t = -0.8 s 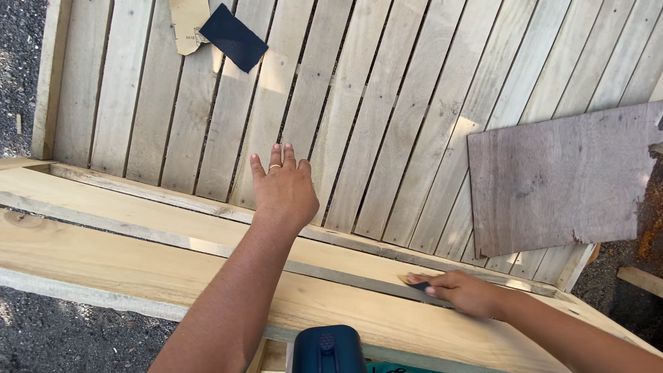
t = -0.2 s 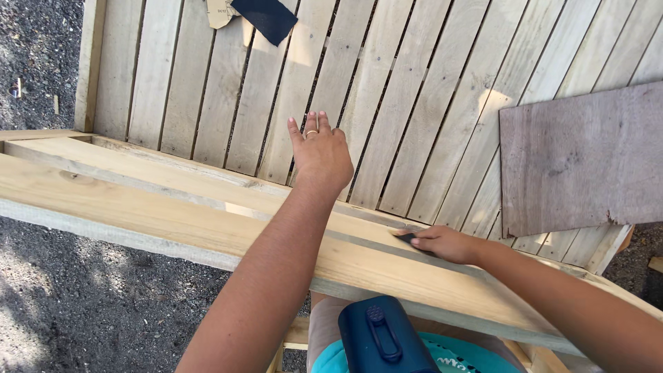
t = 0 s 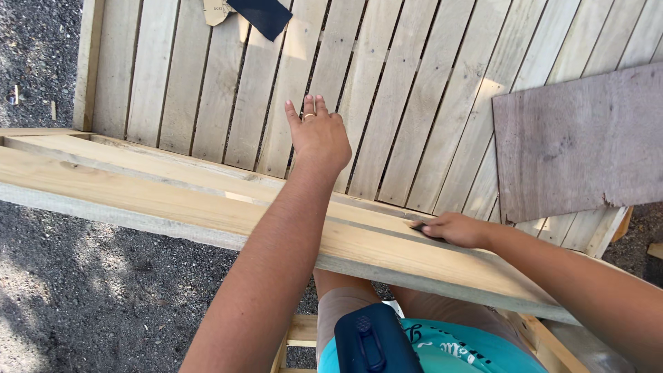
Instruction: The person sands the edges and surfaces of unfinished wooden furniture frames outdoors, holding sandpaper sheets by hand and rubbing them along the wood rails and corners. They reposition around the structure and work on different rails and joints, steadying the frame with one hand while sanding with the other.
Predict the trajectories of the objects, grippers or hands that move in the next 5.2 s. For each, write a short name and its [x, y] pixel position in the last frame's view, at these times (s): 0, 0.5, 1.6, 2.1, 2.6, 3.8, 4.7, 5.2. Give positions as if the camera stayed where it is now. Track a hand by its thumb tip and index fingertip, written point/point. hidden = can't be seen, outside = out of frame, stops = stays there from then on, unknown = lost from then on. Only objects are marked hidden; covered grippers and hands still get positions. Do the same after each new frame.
small folded black sandpaper piece: [418, 227] [484, 241] [452, 237] [419, 231] [386, 224] [425, 247] [511, 257] [577, 267]
left hand: [331, 136]/[327, 118] [346, 144]/[339, 117] [338, 150]/[334, 120] [335, 154]/[330, 125] [318, 149]/[315, 128] [329, 163]/[329, 141] [428, 189]/[418, 162] [393, 165]/[386, 145]
right hand: [404, 229]/[397, 231] [467, 238]/[468, 245] [441, 238]/[433, 234] [412, 233]/[399, 227] [387, 226]/[375, 220] [434, 249]/[419, 246] [507, 257]/[496, 256] [559, 266]/[552, 268]

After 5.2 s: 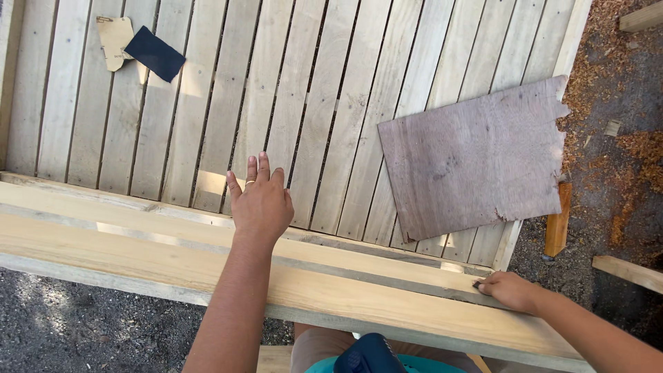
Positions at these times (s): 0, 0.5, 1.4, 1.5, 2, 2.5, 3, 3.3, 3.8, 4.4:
small folded black sandpaper piece: [479, 285] [465, 276] [320, 254] [311, 253] [341, 257] [370, 260] [435, 273] [332, 262] [384, 281] [446, 287]
left hand: [282, 193]/[278, 174] [293, 198]/[297, 171] [291, 193]/[291, 166] [289, 194]/[288, 167] [292, 196]/[294, 169] [301, 201]/[305, 176] [307, 208]/[312, 183] [296, 209]/[303, 189] [344, 219]/[348, 197] [435, 234]/[429, 211]
right hand: [460, 285]/[460, 287] [450, 276]/[455, 282] [316, 256]/[306, 252] [309, 255]/[301, 252] [289, 251]/[290, 251] [363, 260]/[358, 258] [422, 269]/[418, 266] [335, 265]/[324, 258] [403, 288]/[389, 282] [450, 291]/[437, 287]

